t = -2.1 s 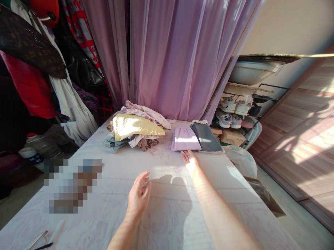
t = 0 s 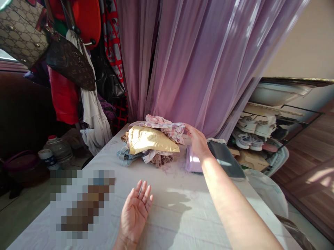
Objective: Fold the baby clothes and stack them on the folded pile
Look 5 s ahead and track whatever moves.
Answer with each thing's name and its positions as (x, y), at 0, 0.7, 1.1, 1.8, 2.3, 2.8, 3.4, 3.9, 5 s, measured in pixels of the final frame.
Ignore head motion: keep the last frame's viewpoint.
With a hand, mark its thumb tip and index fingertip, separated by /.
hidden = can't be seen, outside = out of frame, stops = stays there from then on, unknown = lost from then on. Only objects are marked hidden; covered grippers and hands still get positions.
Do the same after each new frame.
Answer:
white baby pants with purple and pink hearts: (168, 127) (191, 213) (191, 226) (212, 239) (213, 243) outside outside (205, 241) outside
left hand: (135, 191)/(139, 181) (149, 193)/(150, 182) (164, 194)/(158, 181) (155, 231)/(154, 218) (167, 200)/(163, 188) (175, 240)/(172, 241) (179, 207)/(177, 208) (159, 182)/(157, 174) (154, 218)/(150, 203)
right hand: (189, 128)/(183, 126) (216, 224)/(204, 220) (208, 217)/(203, 209) (241, 217)/(238, 208) unknown

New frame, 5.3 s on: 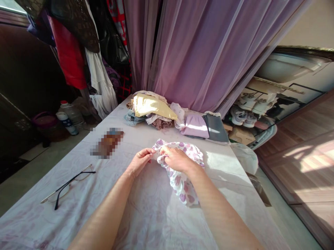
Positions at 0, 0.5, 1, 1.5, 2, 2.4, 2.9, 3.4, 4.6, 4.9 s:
white baby pants with purple and pink hearts: (183, 170) (178, 171) (181, 168) (171, 157) (172, 157) (169, 129) (170, 136) (182, 161) (183, 143) (172, 154)
left hand: (155, 154)/(155, 152) (153, 151)/(151, 155) (150, 159)/(157, 158) (157, 162)/(154, 150) (151, 158)/(152, 156) (151, 121)/(148, 121) (181, 161)/(188, 153) (191, 171)/(192, 165) (163, 123)/(158, 122) (151, 138)/(145, 138)
right hand: (168, 157)/(161, 155) (161, 160)/(158, 153) (189, 162)/(189, 157) (165, 138)/(161, 134) (165, 138)/(164, 138) (179, 106)/(177, 105) (199, 143)/(194, 139) (209, 167)/(202, 159) (223, 134)/(218, 133) (203, 155)/(200, 158)

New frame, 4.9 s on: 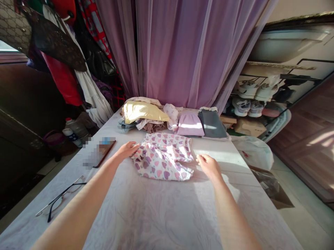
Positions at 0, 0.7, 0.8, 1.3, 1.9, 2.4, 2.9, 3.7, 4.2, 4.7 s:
white baby pants with purple and pink hearts: (164, 158) (165, 174) (164, 174) (165, 169) (163, 164) (165, 158) (166, 159) (165, 156) (166, 158) (164, 151)
left hand: (141, 144)/(137, 144) (140, 167)/(137, 157) (139, 172)/(137, 159) (141, 168)/(142, 162) (137, 170)/(142, 155) (142, 160)/(138, 160) (143, 153)/(139, 152) (146, 146)/(146, 144) unknown
right hand: (197, 155)/(196, 159) (196, 170)/(195, 173) (193, 178)/(192, 178) (202, 173)/(201, 168) (188, 183)/(180, 180) (189, 186)/(179, 173) (195, 155)/(196, 162) (190, 142)/(189, 146) (190, 147)/(190, 151) (193, 148)/(191, 150)

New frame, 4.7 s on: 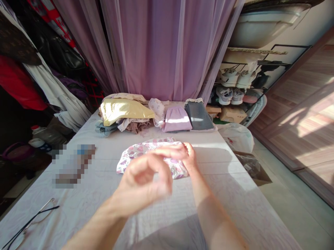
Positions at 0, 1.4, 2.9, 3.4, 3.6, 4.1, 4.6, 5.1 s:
white baby pants with purple and pink hearts: (151, 151) (156, 157) (156, 160) (155, 157) (154, 158) (155, 159) (160, 165) (152, 174)
left hand: (161, 164)/(161, 156) (163, 155)/(162, 155) (141, 140)/(141, 141) (137, 138)/(133, 136) (138, 139)/(134, 136) (141, 139)/(138, 137) (142, 151)/(146, 149) (152, 167)/(153, 172)
right hand: (181, 145)/(180, 146) (173, 139)/(171, 142) (171, 162)/(169, 158) (176, 155)/(174, 150) (176, 154)/(170, 153) (175, 164)/(178, 165) (178, 165)/(177, 166) (171, 169)/(154, 161)

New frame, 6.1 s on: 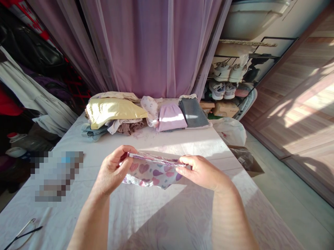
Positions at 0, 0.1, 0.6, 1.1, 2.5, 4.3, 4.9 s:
white baby pants with purple and pink hearts: (154, 170) (154, 169) (152, 162) (148, 152) (152, 163) (151, 170) (160, 178)
left hand: (131, 159)/(135, 154) (129, 159)/(133, 153) (131, 150)/(129, 141) (132, 131)/(131, 128) (147, 195)/(151, 185) (144, 208)/(154, 206) (126, 209)/(136, 206)
right hand: (178, 168)/(183, 174) (178, 166)/(184, 173) (181, 155)/(177, 148) (179, 138)/(178, 137) (165, 188)/(161, 179) (174, 140)/(172, 142) (199, 162)/(199, 160)

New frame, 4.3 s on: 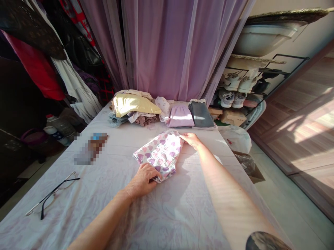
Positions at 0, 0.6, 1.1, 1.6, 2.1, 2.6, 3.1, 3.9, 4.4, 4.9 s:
white baby pants with purple and pink hearts: (161, 154) (168, 161) stops
left hand: (153, 180)/(161, 180) (141, 176)/(148, 176) (146, 146)/(147, 147) (141, 146)/(141, 146) (148, 147)/(151, 142) (157, 159)/(158, 148) stops
right hand: (183, 133)/(181, 136) (202, 155)/(202, 155) (192, 148)/(192, 146) (189, 142)/(190, 139) (189, 145)/(185, 140) (185, 144)/(181, 140) (200, 143)/(201, 140) (207, 153)/(209, 145) (213, 155)/(217, 160) (214, 155)/(219, 159)

